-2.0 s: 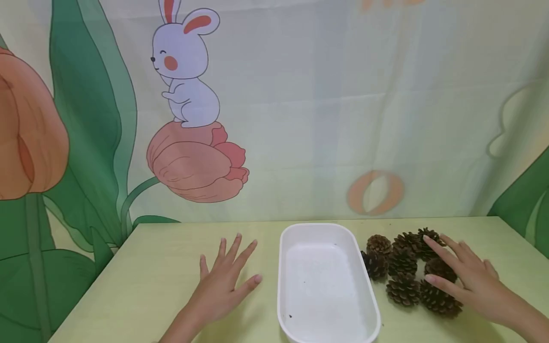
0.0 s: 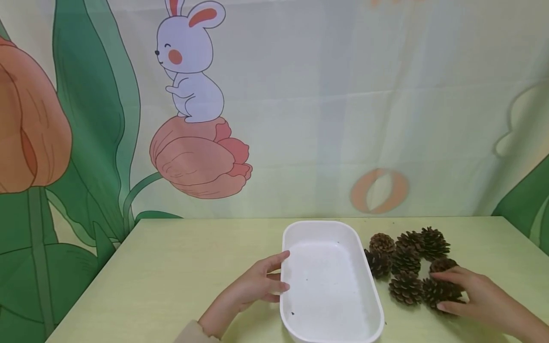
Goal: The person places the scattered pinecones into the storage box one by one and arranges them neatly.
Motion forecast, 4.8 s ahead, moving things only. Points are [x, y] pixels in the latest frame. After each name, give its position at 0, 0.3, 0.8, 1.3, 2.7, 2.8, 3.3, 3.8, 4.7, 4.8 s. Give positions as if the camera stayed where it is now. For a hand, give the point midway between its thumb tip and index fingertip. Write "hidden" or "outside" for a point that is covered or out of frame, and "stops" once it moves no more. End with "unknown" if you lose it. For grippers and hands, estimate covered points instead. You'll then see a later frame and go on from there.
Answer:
large brown pinecone: [442, 294] [442, 294] [447, 288] [432, 280] [353, 283] [346, 284] [322, 297] [310, 313] [306, 320] [306, 320]
right hand: [421, 280] [421, 282] [429, 277] [417, 269] [346, 271] [340, 272] [317, 283] [305, 299] [300, 307] [299, 307]

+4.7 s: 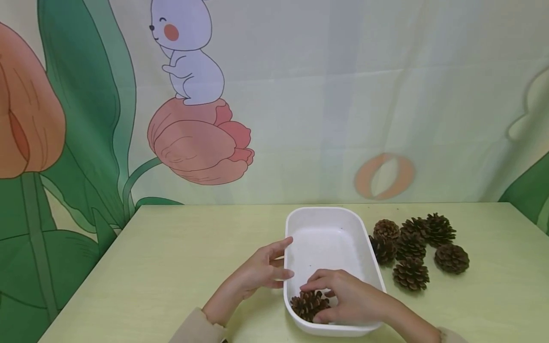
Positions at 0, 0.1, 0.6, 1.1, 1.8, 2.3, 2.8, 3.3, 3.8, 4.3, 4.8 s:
brown pinecone: [411, 274] [411, 274] [411, 274] [411, 274] [411, 274] [411, 274] [411, 274] [411, 274] [411, 273] [408, 277] [406, 264]
right hand: [303, 294] [303, 294] [312, 282] [346, 263] [375, 241] [388, 237] [404, 243] [403, 252] [398, 259] [396, 266] [398, 251]

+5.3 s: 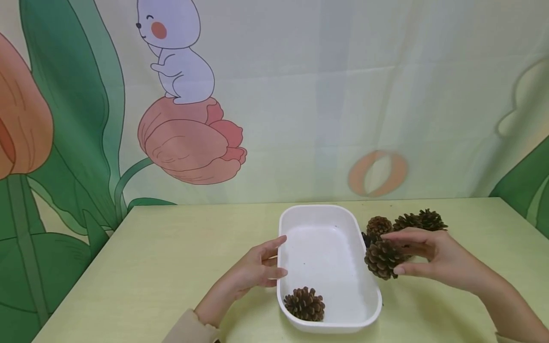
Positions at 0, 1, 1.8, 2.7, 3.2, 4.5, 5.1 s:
brown pinecone: [383, 258] [318, 265] [302, 271] stops
right hand: [381, 247] [314, 254] [299, 259] [295, 260] [298, 259] [359, 238] [398, 227]

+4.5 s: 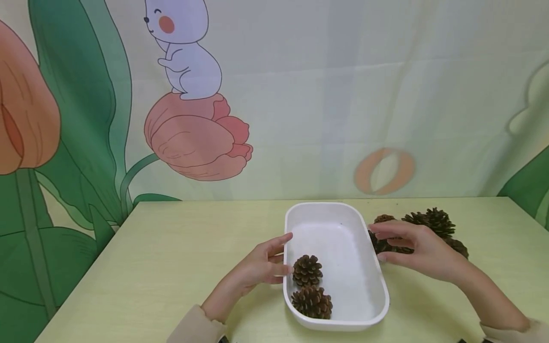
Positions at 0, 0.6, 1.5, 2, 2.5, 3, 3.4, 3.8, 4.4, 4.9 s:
round brown pinecone: [457, 250] [457, 250] [457, 250] [457, 250] [448, 252] [448, 251] [449, 252] [447, 249] [430, 245] [404, 240]
right hand: [366, 236] [406, 226] [439, 224] [435, 234] [431, 240] [432, 239] [433, 239] [433, 234] [418, 231] [392, 226]

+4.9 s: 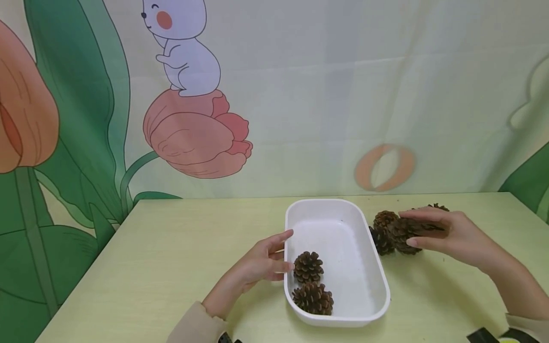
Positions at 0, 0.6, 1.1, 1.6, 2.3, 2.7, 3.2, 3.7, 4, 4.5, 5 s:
round brown pinecone: [405, 234] [368, 231] [341, 232] [327, 234] [316, 239] [313, 240] [305, 243] stops
right hand: [393, 222] [358, 221] [335, 222] [321, 224] [312, 229] [308, 231] [306, 234] [305, 235] [314, 230] [338, 223] [365, 217]

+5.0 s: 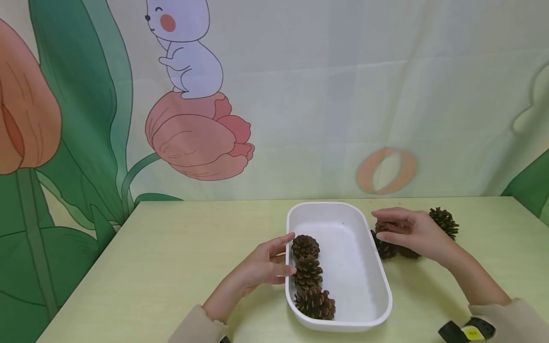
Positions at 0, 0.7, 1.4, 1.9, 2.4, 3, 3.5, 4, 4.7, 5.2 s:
brown pinecone: [411, 249] [411, 249] [413, 243] [413, 243] [413, 244] [420, 245] [418, 243] [407, 234] [369, 221] [348, 223]
right hand: [367, 220] [401, 221] [404, 227] [401, 229] [402, 231] [411, 230] [410, 229] [398, 221] [364, 209] [345, 212]

